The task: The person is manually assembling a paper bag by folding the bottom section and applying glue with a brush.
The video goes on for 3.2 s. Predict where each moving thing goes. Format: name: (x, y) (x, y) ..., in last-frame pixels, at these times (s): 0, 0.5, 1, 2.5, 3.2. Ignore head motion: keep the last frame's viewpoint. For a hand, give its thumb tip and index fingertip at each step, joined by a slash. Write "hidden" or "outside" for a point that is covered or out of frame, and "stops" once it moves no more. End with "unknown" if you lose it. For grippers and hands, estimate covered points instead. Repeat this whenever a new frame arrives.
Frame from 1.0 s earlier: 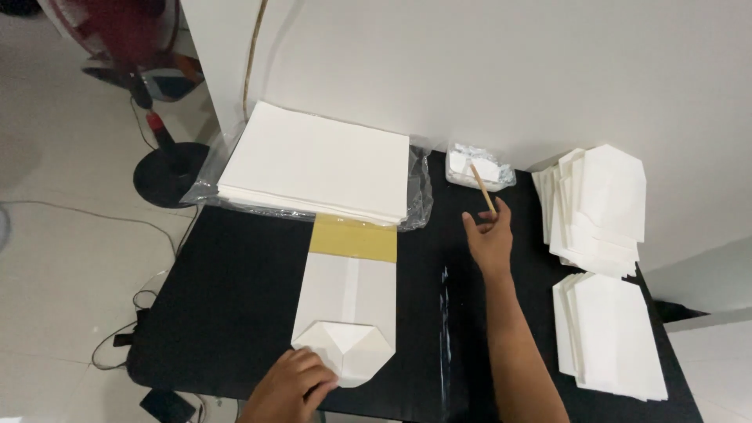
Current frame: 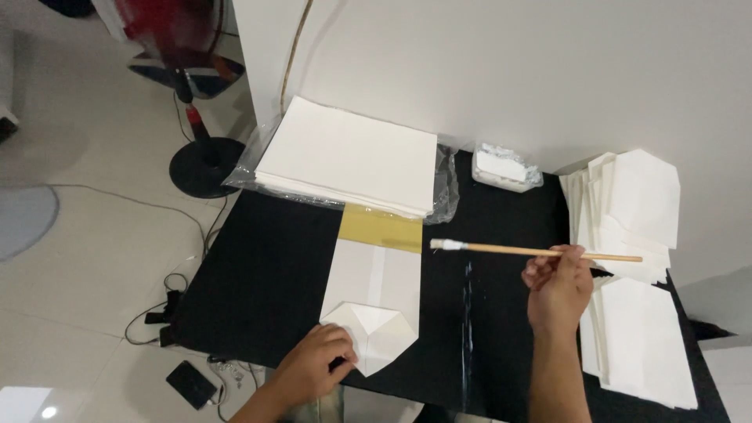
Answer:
wooden glue brush: (536, 251) (474, 325) (464, 341) (450, 323) (463, 328)
left hand: (355, 363)/(351, 365) (359, 370)/(351, 364) (362, 374)/(355, 345) (363, 371)/(346, 308) (369, 373)/(353, 311)
right hand: (580, 245)/(553, 251) (483, 318)/(464, 324) (462, 339)/(446, 341) (462, 311)/(449, 320) (470, 317)/(458, 329)

